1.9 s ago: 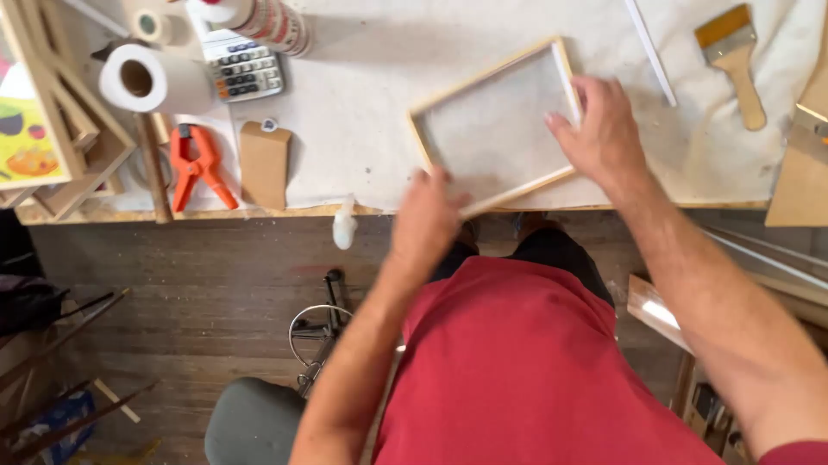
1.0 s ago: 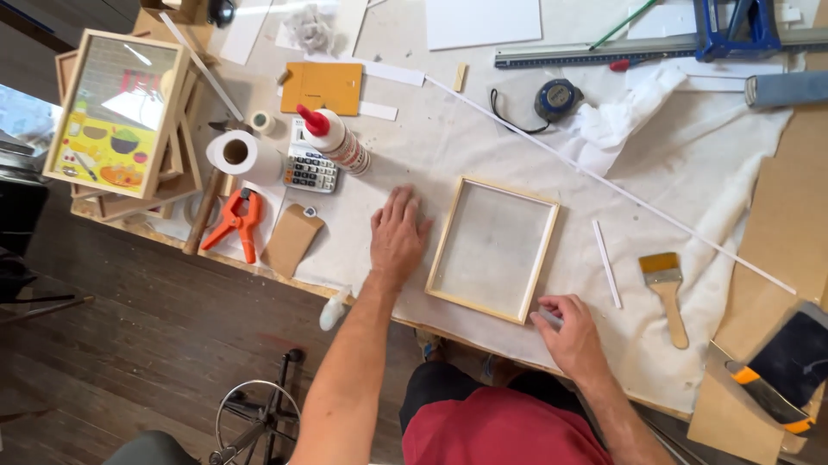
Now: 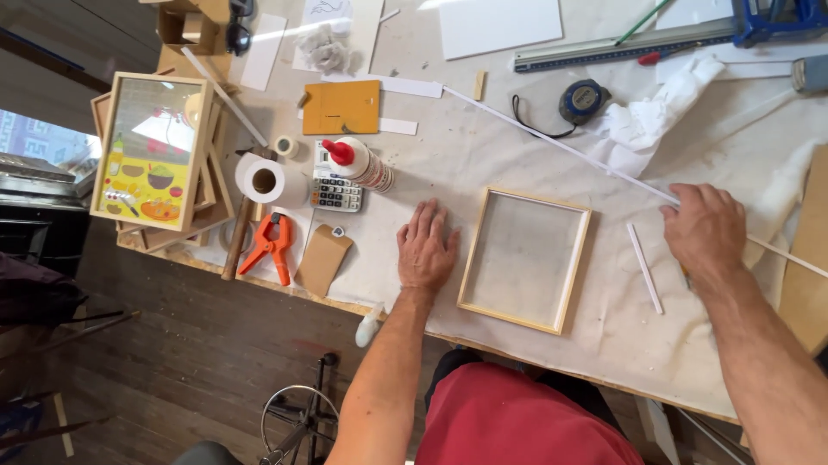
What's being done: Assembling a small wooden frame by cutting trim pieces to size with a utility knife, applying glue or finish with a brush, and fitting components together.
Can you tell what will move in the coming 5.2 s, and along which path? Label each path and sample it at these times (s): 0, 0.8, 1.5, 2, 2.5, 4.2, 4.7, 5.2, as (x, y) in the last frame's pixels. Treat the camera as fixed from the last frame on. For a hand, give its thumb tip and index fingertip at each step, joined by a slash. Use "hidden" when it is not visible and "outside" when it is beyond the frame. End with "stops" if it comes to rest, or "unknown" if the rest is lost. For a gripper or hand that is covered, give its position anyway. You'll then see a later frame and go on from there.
long white trim strip: (640, 183) outside outside (686, 383) (622, 326) (665, 318) (665, 318) (680, 329)
left hand: (457, 231)/(445, 211) (576, 357)/(596, 351) (523, 418)/(518, 417) (430, 306)/(427, 283) (451, 302)/(448, 278) (552, 322)/(558, 310) (556, 320)/(559, 310) (561, 325)/(564, 314)
right hand: (666, 211)/(674, 188) (684, 420)/(678, 398) (617, 447)/(603, 430) (687, 364)/(678, 359) (614, 322)/(585, 320) (696, 292)/(719, 285) (781, 337)/(792, 322) (791, 415)/(827, 410)

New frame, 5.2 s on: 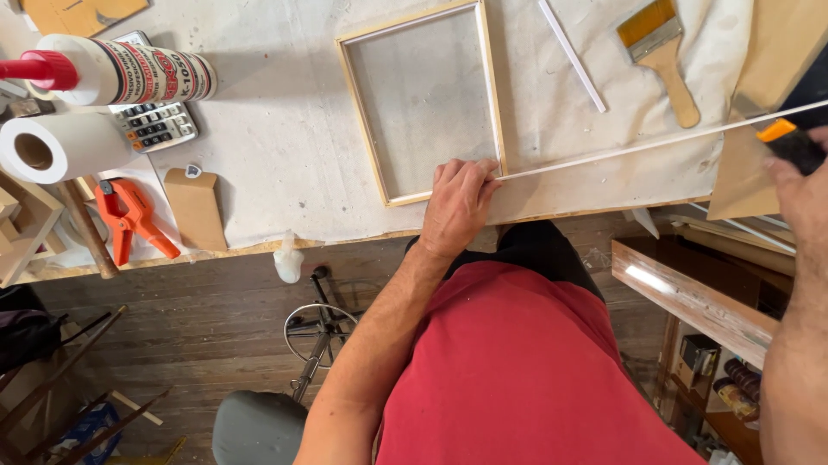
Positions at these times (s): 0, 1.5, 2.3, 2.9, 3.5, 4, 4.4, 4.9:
long white trim strip: (618, 151) (618, 153) (660, 161) outside outside outside outside outside
yellow and black utility knife: (789, 142) (508, 215) (533, 223) (725, 220) (715, 229) (696, 224) stops
left hand: (495, 180)/(494, 166) (500, 183)/(491, 169) (529, 192)/(514, 193) (763, 190)/(737, 191) (754, 183)/(734, 184) (738, 176)/(741, 180) (743, 179)/(744, 181) (734, 180)/(738, 179)
right hand: (763, 166)/(802, 146) (506, 234)/(521, 224) (529, 241)/(548, 234) (711, 237)/(729, 241) (719, 250)/(727, 250) (700, 241)/(717, 252) stops

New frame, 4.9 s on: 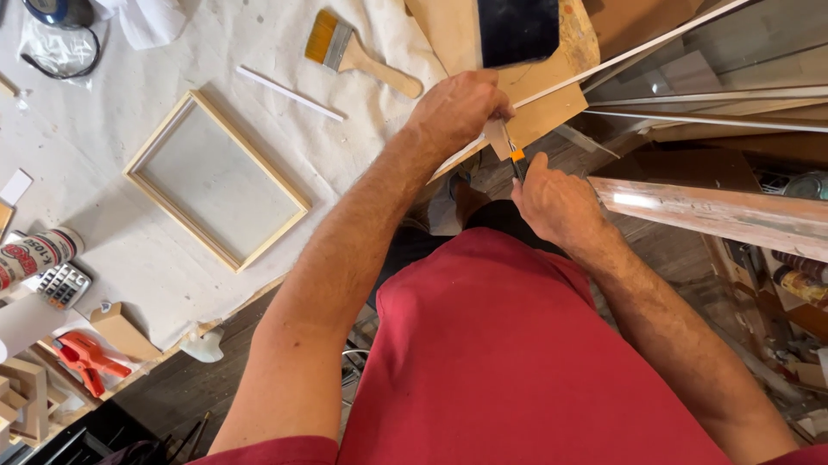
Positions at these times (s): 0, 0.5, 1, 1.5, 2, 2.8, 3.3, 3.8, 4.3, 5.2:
long white trim strip: (589, 72) (601, 64) (570, 72) (635, 72) hidden hidden hidden hidden hidden (360, 103)
short white trim piece: hidden hidden hidden (431, 144) (370, 207) (287, 279) (273, 286) (253, 313) (238, 325) (234, 349)
yellow and black utility knife: (519, 164) (605, 88) (458, 11) stops
left hand: (498, 120)/(507, 116) (507, 122)/(511, 114) (496, 125)/(499, 116) (447, 138)/(449, 142) (382, 209)/(384, 198) (266, 307)/(253, 300) (254, 315)/(242, 308) (237, 337)/(226, 327) (217, 353)/(208, 343) (234, 355)/(240, 346)
right hand: (516, 186)/(541, 187) (575, 105)/(601, 102) (612, 67)/(604, 41) (598, 78)/(595, 69) unknown

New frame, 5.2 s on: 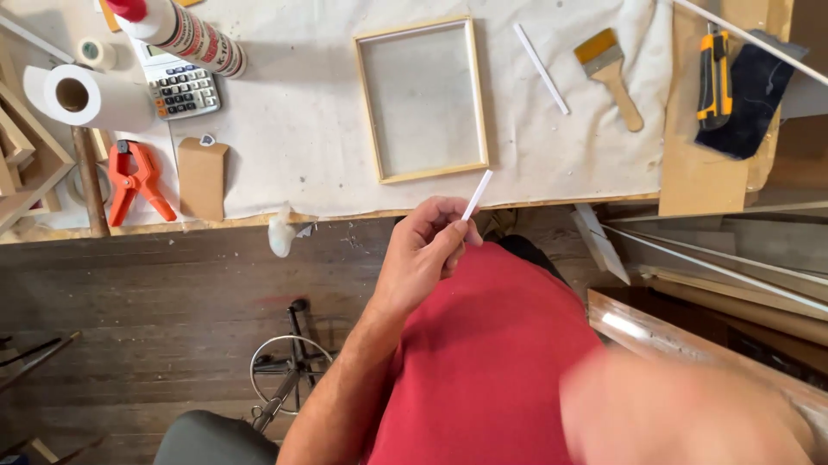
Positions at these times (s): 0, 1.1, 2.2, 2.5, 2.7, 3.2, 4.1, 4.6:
short white trim piece: (466, 217) (541, 262) (545, 249) (553, 240) (554, 227) (564, 238) (541, 254) (552, 238)
left hand: (463, 223)/(474, 217) (545, 260)/(562, 251) (545, 258)/(553, 247) (558, 249)/(557, 246) (556, 242)/(553, 241) (568, 246)/(563, 246) (552, 245)/(554, 250) (555, 246)/(558, 249)
right hand: (553, 364)/(559, 362) (587, 239)/(563, 224) (545, 232)/(547, 224) (569, 192)/(541, 221) (557, 208)/(539, 222) (583, 179)/(561, 198) (553, 214)/(555, 208) (578, 194)/(573, 197)

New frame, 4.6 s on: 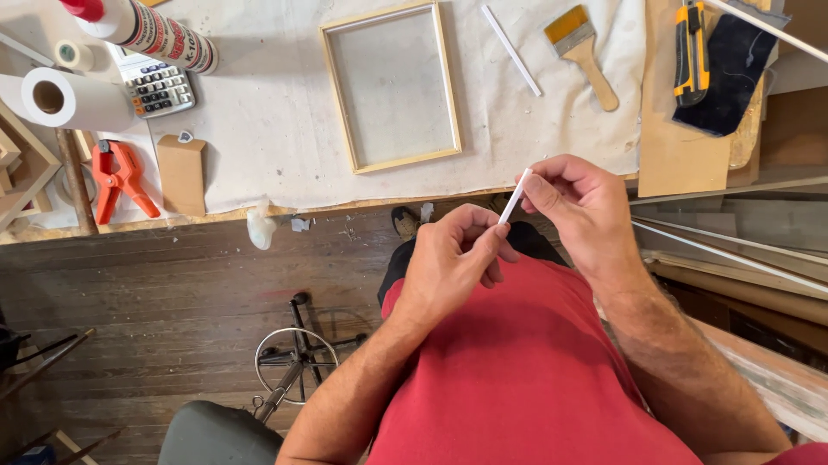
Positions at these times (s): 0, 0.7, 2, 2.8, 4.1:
short white trim piece: (502, 222) (548, 203) (654, 161) (653, 162) (661, 158)
dark navy cloth: (731, 72) (731, 72) (731, 72) (731, 72) (680, 173)
left hand: (504, 229)/(509, 233) (545, 206)/(544, 198) (648, 159)/(627, 156) (649, 163)/(625, 158) (632, 162)/(652, 156)
right hand: (526, 177)/(523, 180) (573, 285)/(587, 294) (682, 199)/(674, 158) (703, 171)/(700, 170) (677, 157)/(686, 154)

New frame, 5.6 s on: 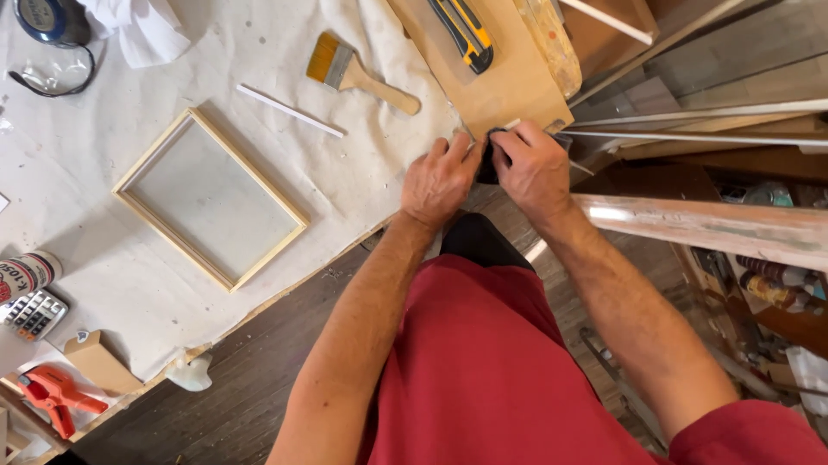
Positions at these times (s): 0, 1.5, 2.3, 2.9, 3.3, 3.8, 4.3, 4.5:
short white trim piece: (479, 142) (370, 252) (312, 300) (301, 319) (293, 323) (272, 323) (279, 326) (292, 324)
yellow and black utility knife: (461, 31) (461, 31) (461, 31) (461, 31) (461, 31) (461, 31) (461, 31) (444, 23)
dark navy cloth: (492, 158) (474, 125) stops
left hand: (474, 146)/(477, 142) (357, 273)/(358, 260) (284, 328)/(253, 305) (283, 332)/(274, 325) (263, 337)/(259, 328) (277, 329)/(274, 320) (285, 334)/(285, 323) (291, 330)/(299, 329)
right hand: (500, 137)/(499, 138) (395, 213)/(399, 218) (353, 266)/(356, 256) (332, 308)/(335, 293) (345, 309)/(341, 298) (303, 301)/(300, 287) (374, 128)/(375, 108) (427, 24)/outside

